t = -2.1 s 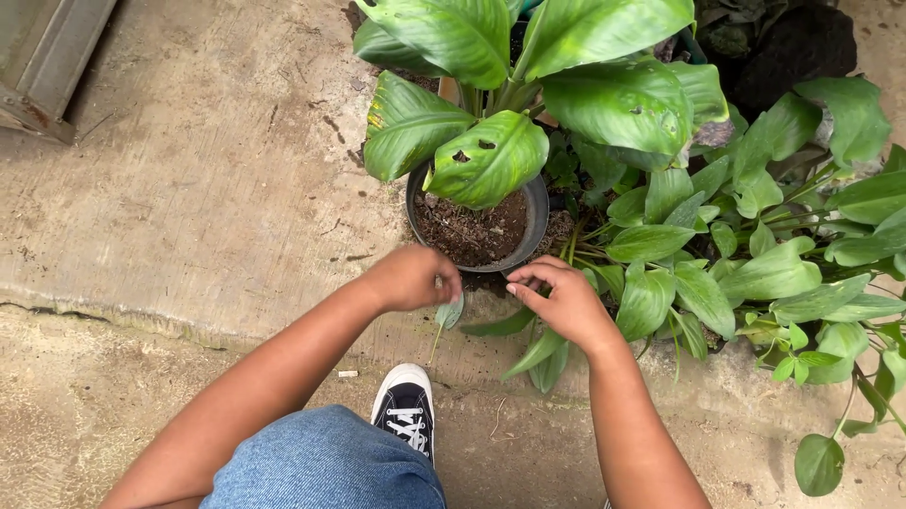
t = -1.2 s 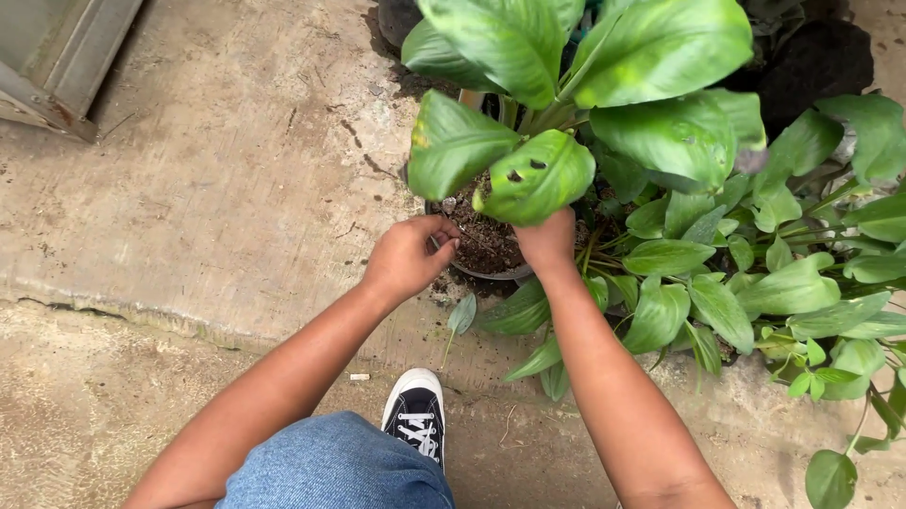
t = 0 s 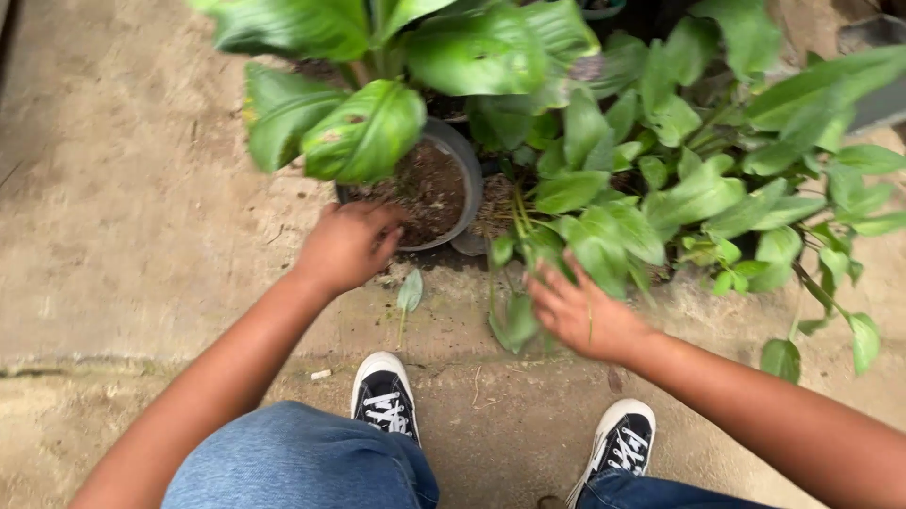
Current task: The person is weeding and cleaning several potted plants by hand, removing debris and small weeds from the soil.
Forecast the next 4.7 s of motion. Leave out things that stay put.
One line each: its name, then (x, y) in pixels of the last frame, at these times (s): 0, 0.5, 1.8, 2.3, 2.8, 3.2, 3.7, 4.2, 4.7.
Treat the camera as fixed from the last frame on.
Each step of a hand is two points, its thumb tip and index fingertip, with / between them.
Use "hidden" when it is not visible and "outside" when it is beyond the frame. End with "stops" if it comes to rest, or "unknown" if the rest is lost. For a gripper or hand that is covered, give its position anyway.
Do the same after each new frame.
left hand: (396, 234)/(404, 215) (614, 290)/(599, 291) (513, 212)/(525, 216) (594, 265)/(593, 251) (524, 247)/(535, 236) (616, 261)/(624, 208) (571, 254)/(577, 236) (597, 241)/(610, 185) (601, 248)/(611, 203)
right hand: (547, 318)/(542, 308) (719, 321)/(707, 309) (602, 272)/(599, 250) (571, 324)/(563, 306) (675, 221)/(669, 184) (641, 255)/(632, 230) (655, 296)/(642, 280) (665, 270)/(658, 250) (640, 261)/(638, 250)

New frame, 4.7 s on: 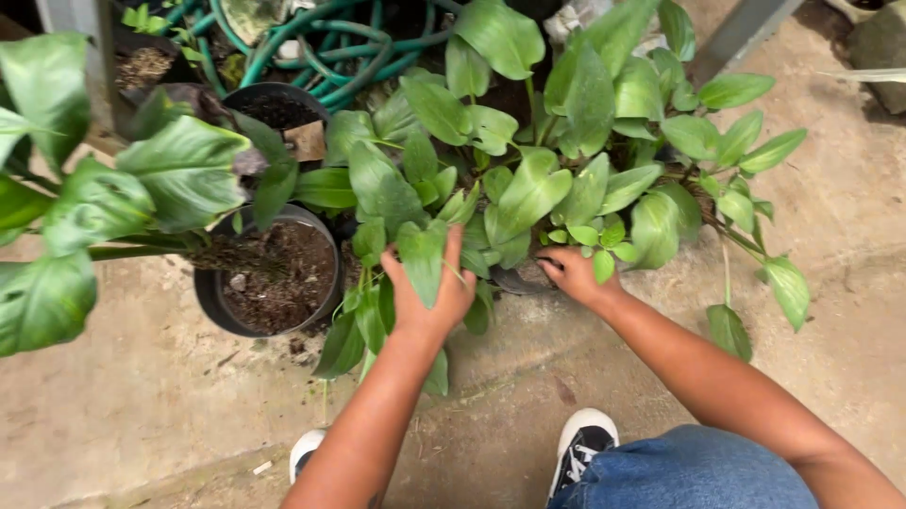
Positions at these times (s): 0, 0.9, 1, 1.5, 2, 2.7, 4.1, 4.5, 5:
tiny green weed sprig: hidden hidden hidden hidden hidden (535, 254) (549, 245) (522, 267) (527, 278)
left hand: (465, 276)/(458, 229) (466, 284)/(465, 240) (466, 283)/(464, 240) (470, 286)/(469, 243) (466, 284)/(468, 240) (468, 282)/(468, 238) (505, 271)/(505, 246) (515, 281)/(517, 272) (521, 294)/(524, 289)
right hand: (542, 266)/(537, 255) (536, 262)/(533, 255) (536, 268)/(532, 260) (537, 264)/(535, 256) (538, 262)/(536, 254) (540, 262)/(538, 253) (544, 254)/(546, 248) (523, 276)/(524, 265) (532, 282)/(533, 267)

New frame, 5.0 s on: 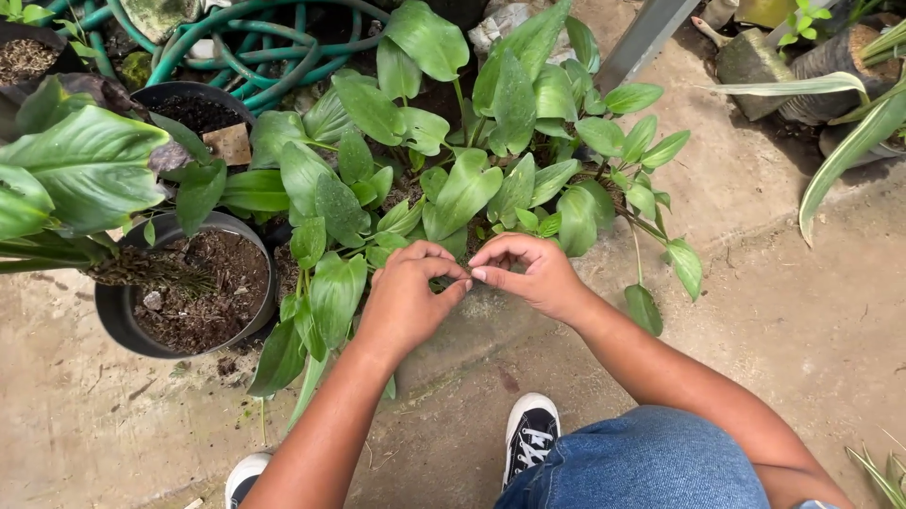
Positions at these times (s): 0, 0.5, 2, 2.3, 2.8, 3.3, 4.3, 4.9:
left hand: (465, 288)/(467, 283) (465, 298)/(467, 291) (415, 317)/(414, 298) (453, 278)/(459, 262) (465, 271)/(475, 258) (462, 270)/(471, 255) (463, 273)/(473, 256) (468, 284)/(470, 265)
right hand: (474, 276)/(474, 262) (476, 288)/(476, 276) (541, 275)/(536, 273) (522, 270)/(521, 257) (512, 265)/(516, 256) (515, 261)/(518, 253) (520, 263)/(524, 257) (502, 282)/(505, 274)

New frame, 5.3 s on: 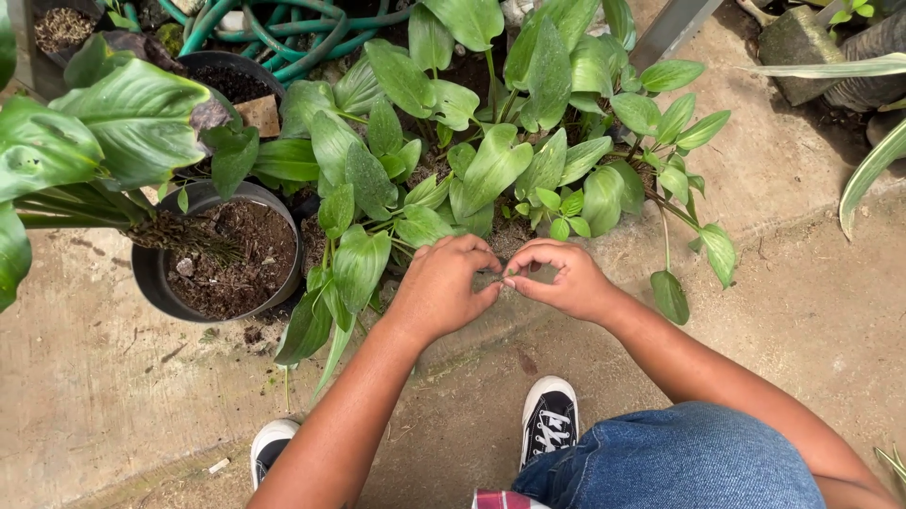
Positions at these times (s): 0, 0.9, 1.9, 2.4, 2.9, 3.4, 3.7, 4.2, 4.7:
small green weed seedling: (503, 281) (508, 273) (507, 268) (510, 266) (512, 265) (507, 252) (475, 233) (490, 243) (481, 234)
left hand: (498, 290)/(497, 272) (496, 282)/(498, 277) (498, 279)/(501, 271) (496, 274)/(499, 267) (498, 274)/(499, 267) (497, 268)/(502, 260) (475, 249)/(476, 241) (491, 260)/(488, 248) (485, 250)/(482, 240)
right hand: (509, 283)/(506, 273) (512, 288)/(505, 256) (516, 271)/(512, 265) (510, 281)/(504, 248) (507, 288)/(502, 249) (511, 277)/(510, 253) (509, 272)/(508, 249) (492, 276)/(492, 271) (500, 339)/(502, 313)

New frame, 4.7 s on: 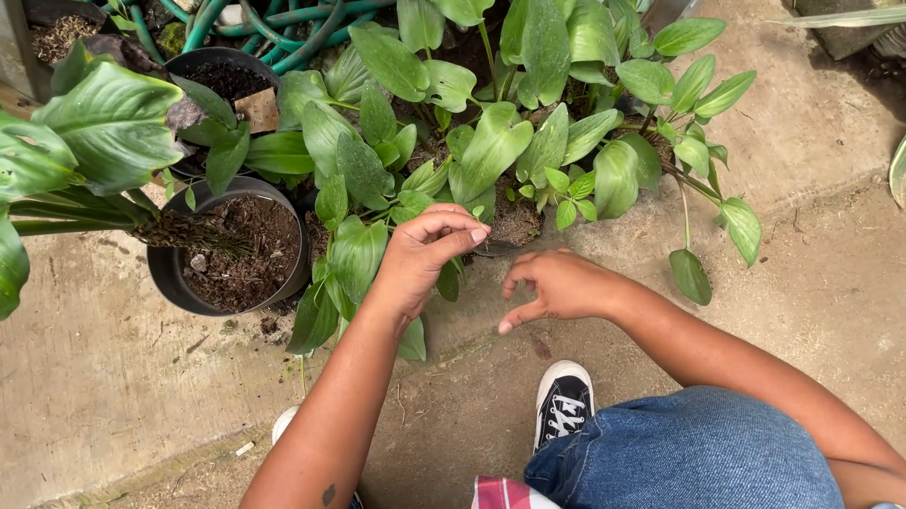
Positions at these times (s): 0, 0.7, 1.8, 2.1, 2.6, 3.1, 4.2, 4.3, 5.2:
left hand: (484, 236)/(482, 227) (397, 305)/(385, 305) outside/(297, 430) (291, 464)/(310, 402) (308, 438)/(341, 419) (309, 448)/(341, 424) (314, 450)/(351, 426) (314, 449)/(350, 426) (300, 465)/(336, 432)
right hand: (504, 327)/(509, 300) (559, 259)/(558, 249) (543, 239)/(540, 239) (555, 235)/(554, 231) (540, 259)/(542, 253) (509, 275)/(499, 266) (576, 205)/(571, 194) (549, 222)/(563, 208) (538, 251)/(539, 249)

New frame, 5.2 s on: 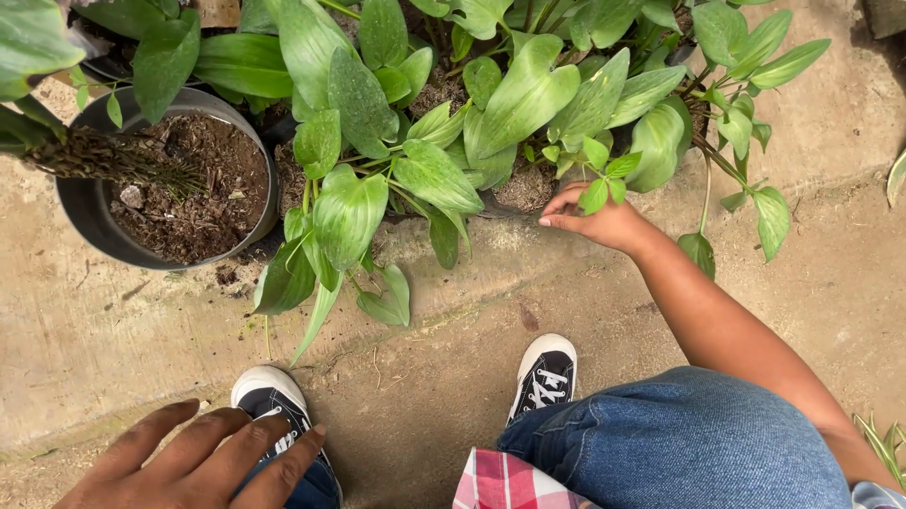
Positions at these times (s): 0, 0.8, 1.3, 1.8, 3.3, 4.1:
left hand: (264, 468)/(310, 430) outside/(314, 446) (300, 508)/(315, 449) (286, 486)/(317, 444) (286, 449)/(320, 409) (304, 454)/(340, 411)
right hand: (546, 218)/(545, 216) (584, 164)/(586, 155) (550, 173)/(567, 164) (574, 175)/(582, 172) (521, 252)/(488, 232) (715, 150)/(730, 100)

